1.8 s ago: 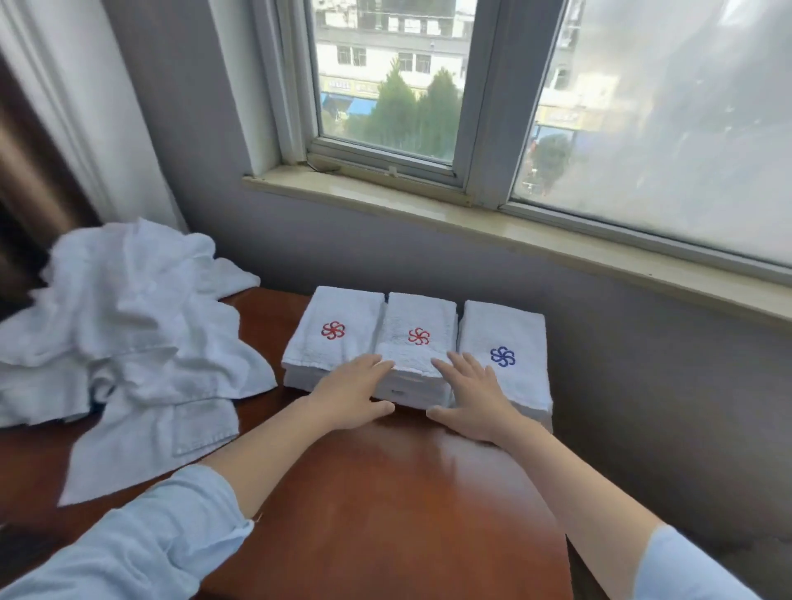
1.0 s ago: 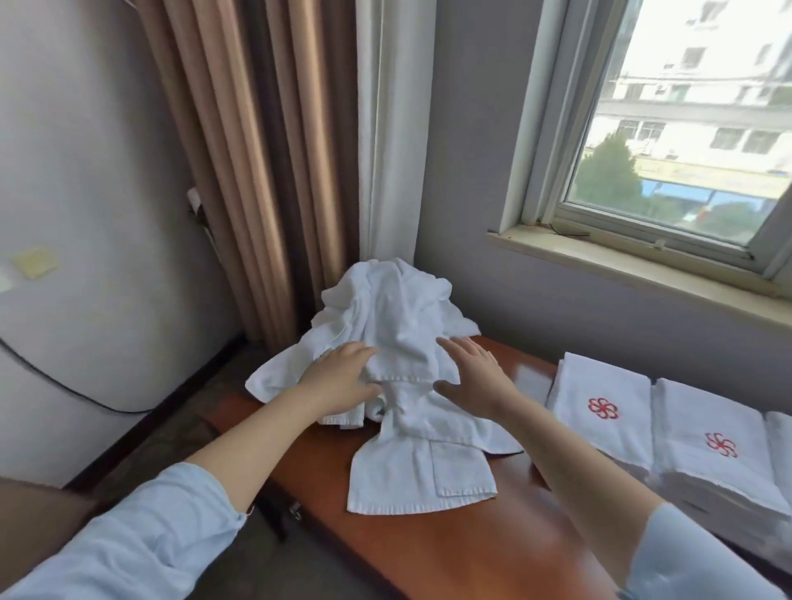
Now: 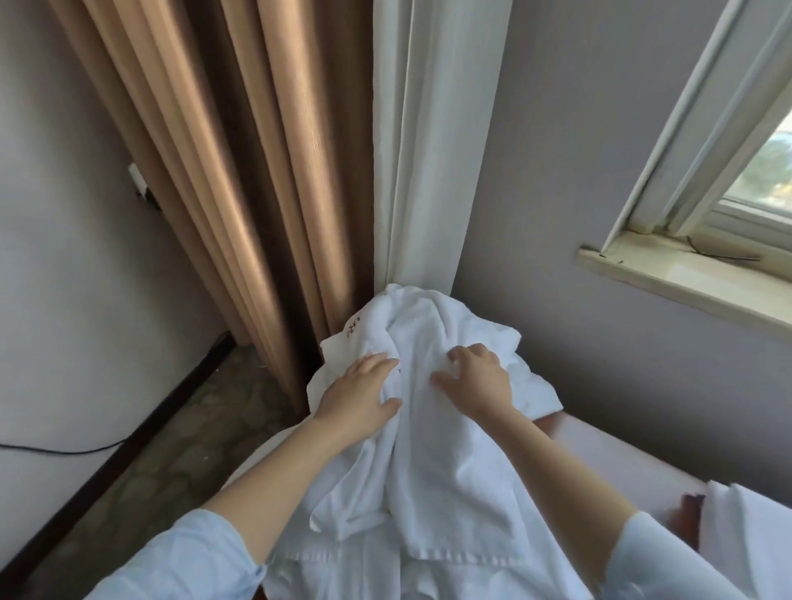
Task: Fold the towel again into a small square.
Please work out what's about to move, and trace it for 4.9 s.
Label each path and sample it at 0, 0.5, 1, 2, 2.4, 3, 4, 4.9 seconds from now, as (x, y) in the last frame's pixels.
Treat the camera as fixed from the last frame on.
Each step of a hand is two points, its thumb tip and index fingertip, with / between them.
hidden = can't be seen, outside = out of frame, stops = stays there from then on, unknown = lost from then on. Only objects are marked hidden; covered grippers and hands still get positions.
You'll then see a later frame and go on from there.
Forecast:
white towel with purple flower: (439, 421) (446, 432) outside outside outside outside outside outside
left hand: (400, 394)/(396, 353) (411, 382)/(411, 326) (562, 543)/(542, 533) outside outside outside outside outside
right hand: (436, 370)/(449, 355) (461, 374)/(450, 372) outside unknown

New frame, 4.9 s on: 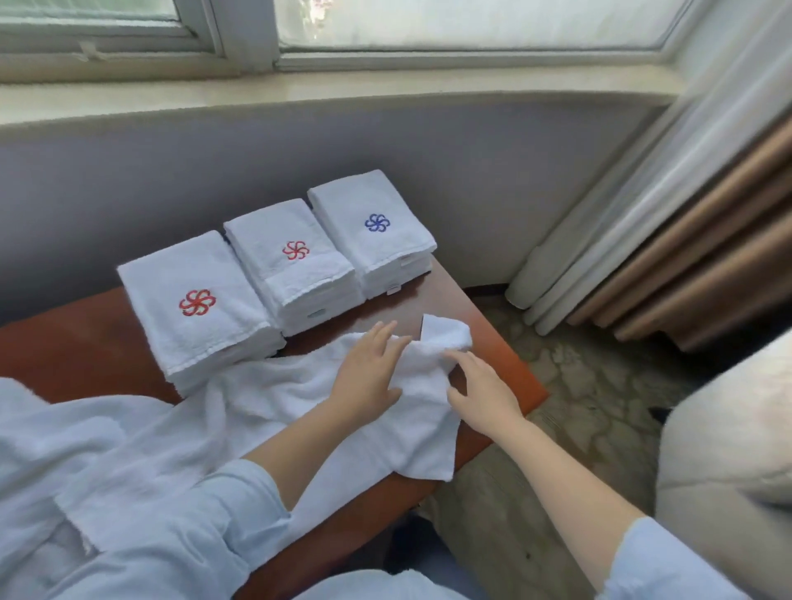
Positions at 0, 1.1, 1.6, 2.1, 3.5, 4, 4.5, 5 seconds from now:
white towel with purple flower: (291, 427) (343, 420) (361, 437) (367, 437) (376, 402) (383, 393) (390, 408) (383, 422)
left hand: (398, 384)/(407, 334) (433, 358)/(430, 347) (455, 393)/(462, 400) (425, 388)/(440, 377) (419, 328)/(421, 300) (431, 314)/(430, 304) (460, 354)/(464, 344) (440, 375)/(445, 361)
right hand: (450, 386)/(447, 352) (486, 359)/(463, 335) (500, 389)/(484, 371) (480, 404)/(467, 405) (476, 291)/(473, 280) (494, 268)/(489, 261) (529, 300)/(519, 296) (482, 347)/(468, 326)

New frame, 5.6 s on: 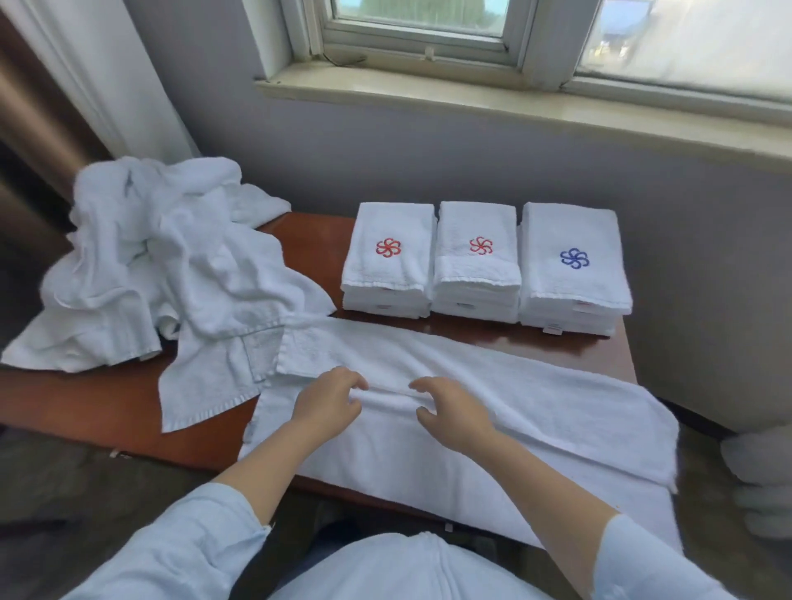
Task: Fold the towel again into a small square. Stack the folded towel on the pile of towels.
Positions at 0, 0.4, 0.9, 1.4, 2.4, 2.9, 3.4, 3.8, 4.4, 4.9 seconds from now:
white towel with purple flower: (452, 421) (428, 420) (415, 419) (416, 419) (410, 422) (421, 438) (407, 442) (404, 407) (403, 388) (398, 388)
left hand: (356, 398)/(366, 385) (279, 370)/(305, 356) (282, 369)/(285, 370) (285, 328)/(300, 310) (261, 442)/(276, 411) (220, 470)/(233, 464) (211, 450)/(208, 456) (226, 367)/(227, 373) (286, 362)/(305, 352) (411, 406)/(425, 409)
right hand: (421, 404)/(410, 380) (347, 387)/(347, 365) (330, 390)/(332, 385) (326, 402)/(334, 372) (296, 458)/(308, 420) (343, 500)/(329, 478) (363, 481)/(360, 477) (382, 380)/(376, 375) (385, 380)/(385, 364) (483, 452)/(494, 427)

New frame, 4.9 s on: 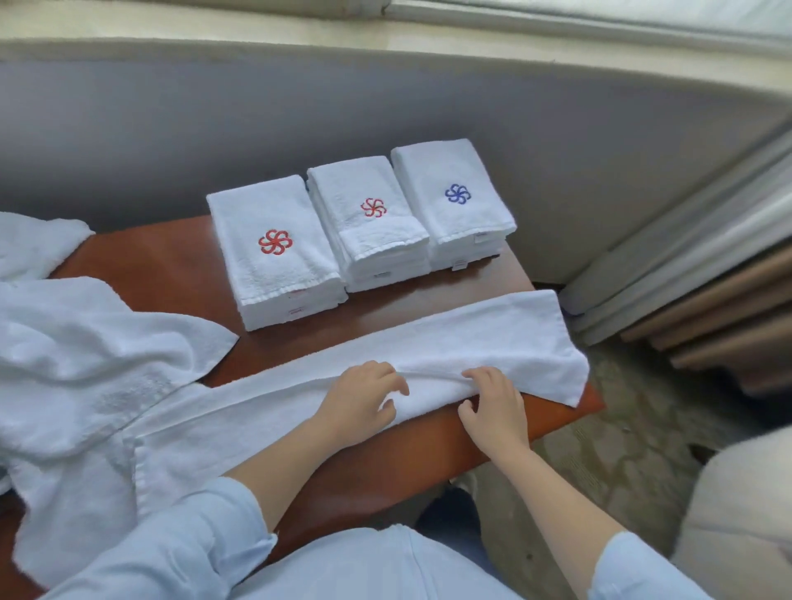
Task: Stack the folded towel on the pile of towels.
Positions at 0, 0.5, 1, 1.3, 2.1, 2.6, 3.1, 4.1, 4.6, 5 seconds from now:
white towel with purple flower: (365, 386) (386, 391) (409, 388) (413, 378) (416, 370) (427, 377) (396, 389) (322, 403) (320, 404) (368, 402)
left hand: (391, 398)/(404, 392) (479, 384)/(496, 360) (493, 361)/(488, 355) (500, 321)/(496, 304) (530, 337)/(544, 295) (557, 284)/(552, 302) (431, 333)/(438, 337) (352, 384)/(339, 334) (389, 430)/(381, 354) (434, 428)/(422, 353)
right hand: (465, 401)/(463, 374) (568, 396)/(543, 374) (571, 348)/(554, 340) (570, 302)/(563, 287) (560, 331)/(553, 317) (556, 313)/(530, 298) (479, 323)/(460, 303) (405, 366)/(396, 333) (402, 380)/(402, 333) (451, 391)/(439, 332)

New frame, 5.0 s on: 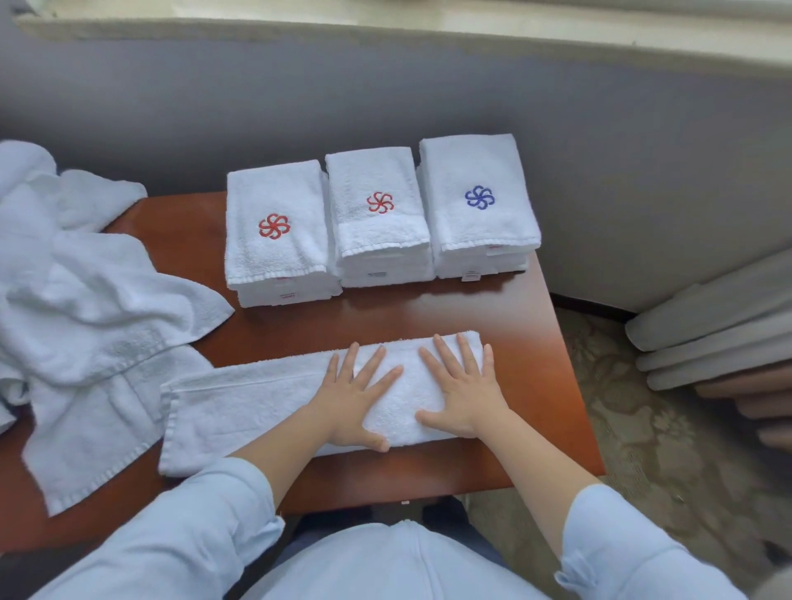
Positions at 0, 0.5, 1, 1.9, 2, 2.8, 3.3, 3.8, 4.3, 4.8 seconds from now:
white towel with purple flower: (328, 402) (381, 414) (381, 418) (322, 433) (318, 439) (350, 429) (451, 396) (452, 395) (456, 394) (430, 407)
left hand: (391, 445)/(398, 364) (436, 450)/(417, 371) (304, 424)/(325, 380) (233, 434)/(240, 446) (236, 436)/(244, 445) (371, 369)/(363, 366) (520, 341)/(500, 342) (499, 335)/(492, 322) (493, 387)/(510, 347) (440, 436)/(473, 432)
right hand: (417, 411)/(424, 345) (473, 414)/(460, 349) (349, 442)/(351, 400) (194, 476)/(251, 460) (210, 472)/(249, 465) (354, 439)/(379, 419) (525, 394)/(533, 376) (522, 385)/(534, 376) (534, 393)/(535, 395) (480, 492)/(466, 478)

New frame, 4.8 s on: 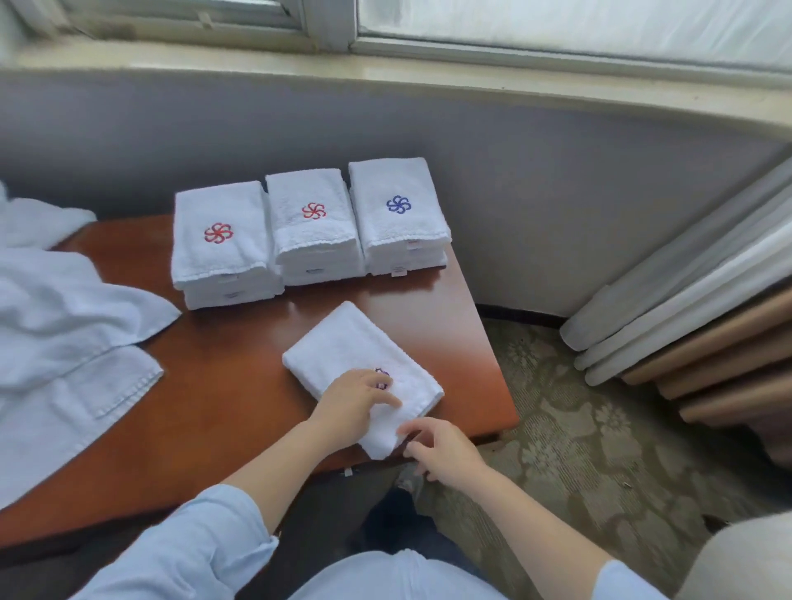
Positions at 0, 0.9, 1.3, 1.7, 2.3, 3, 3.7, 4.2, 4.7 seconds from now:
white towel with purple flower: (361, 377) (350, 388) (351, 386) (355, 389) (358, 385) (214, 241) (196, 196) (208, 212) (198, 207)
left hand: (371, 401)/(400, 396) (339, 421)/(316, 343) (336, 439)/(316, 343) (344, 436)/(313, 368) (343, 432)/(304, 371) (172, 302)/(145, 213) (161, 237)/(166, 177) (181, 255)/(180, 199) (173, 289)/(139, 227)
right hand: (407, 445)/(394, 434) (368, 399)/(340, 334) (382, 405)/(339, 334) (385, 400)/(363, 342) (394, 382)/(356, 336) (279, 253)/(238, 188) (246, 217)/(233, 168) (252, 236)/(245, 193) (207, 273)/(177, 217)

